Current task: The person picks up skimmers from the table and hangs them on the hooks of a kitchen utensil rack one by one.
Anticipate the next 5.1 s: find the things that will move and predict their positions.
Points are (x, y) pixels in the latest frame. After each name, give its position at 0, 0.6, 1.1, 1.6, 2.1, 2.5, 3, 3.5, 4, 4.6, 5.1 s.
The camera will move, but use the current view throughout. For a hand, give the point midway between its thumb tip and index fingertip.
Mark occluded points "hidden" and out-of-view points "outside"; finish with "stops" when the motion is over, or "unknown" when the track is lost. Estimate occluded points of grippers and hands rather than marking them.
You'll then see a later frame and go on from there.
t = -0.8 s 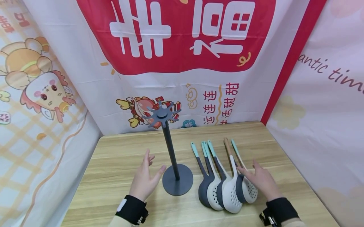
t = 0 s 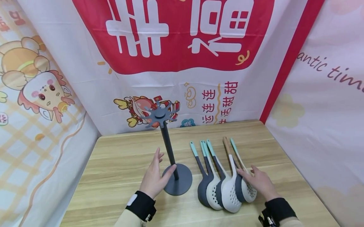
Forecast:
left hand: (164, 155) (167, 151) (169, 148) (170, 145) (171, 144) (175, 144) (173, 140) (171, 139) (171, 143) stops

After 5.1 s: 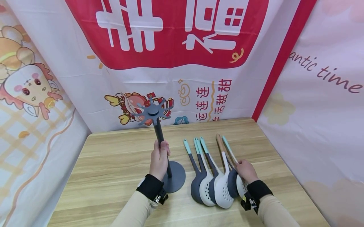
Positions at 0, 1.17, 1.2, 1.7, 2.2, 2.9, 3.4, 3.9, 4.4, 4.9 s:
cream skimmer with mint handle: (240, 185) (237, 182) (237, 181) (236, 179) (236, 178) (236, 175) (235, 173) (234, 172) (234, 172) (232, 170)
right hand: (234, 164) (231, 159) (231, 159) (229, 157) (229, 155) (229, 152) (228, 150) (228, 149) (227, 147) (225, 144)

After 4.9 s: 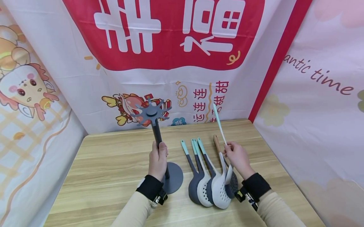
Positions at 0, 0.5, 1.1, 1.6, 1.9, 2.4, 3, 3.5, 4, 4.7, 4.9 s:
cream skimmer with mint handle: (230, 170) (226, 169) (221, 166) (216, 163) (212, 164) (209, 163) (205, 166) (201, 170) (198, 174) stops
right hand: (223, 144) (220, 144) (217, 142) (214, 141) (211, 141) (205, 143) (198, 148) (193, 153) (190, 157) stops

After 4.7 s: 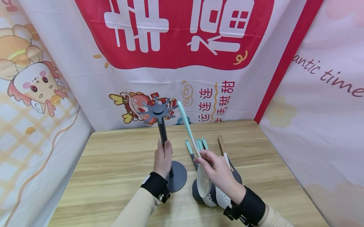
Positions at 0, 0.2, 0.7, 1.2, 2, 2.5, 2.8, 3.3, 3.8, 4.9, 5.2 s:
cream skimmer with mint handle: (202, 173) (201, 173) (201, 173) (203, 174) (200, 173) (200, 173) (198, 173) (191, 173) (182, 169) (179, 160) (177, 159)
right hand: (194, 157) (193, 157) (194, 157) (193, 156) (191, 155) (190, 155) (188, 155) (183, 156) (176, 155) (174, 149) (174, 149)

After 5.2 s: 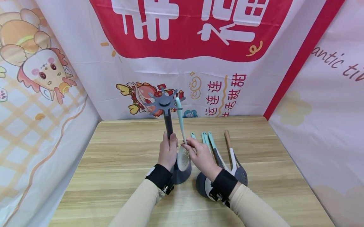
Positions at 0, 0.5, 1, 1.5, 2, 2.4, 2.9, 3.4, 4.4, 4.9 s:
right hand: (180, 143) (180, 144) (189, 145) (201, 148) (213, 149) (219, 151) (225, 152) (229, 153) (232, 155) (232, 157)

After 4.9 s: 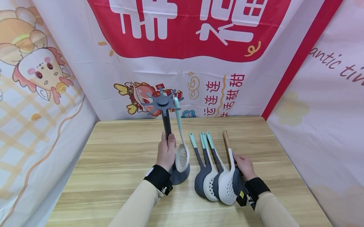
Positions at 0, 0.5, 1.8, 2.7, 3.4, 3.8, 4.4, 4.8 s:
dark gray skimmer with mint handle: (237, 179) (238, 179) (241, 179) (241, 179) (244, 179) (262, 175) (266, 175) (266, 174)
right hand: (230, 158) (230, 157) (232, 161) (235, 161) (236, 161) (237, 159) (240, 158) (240, 157)

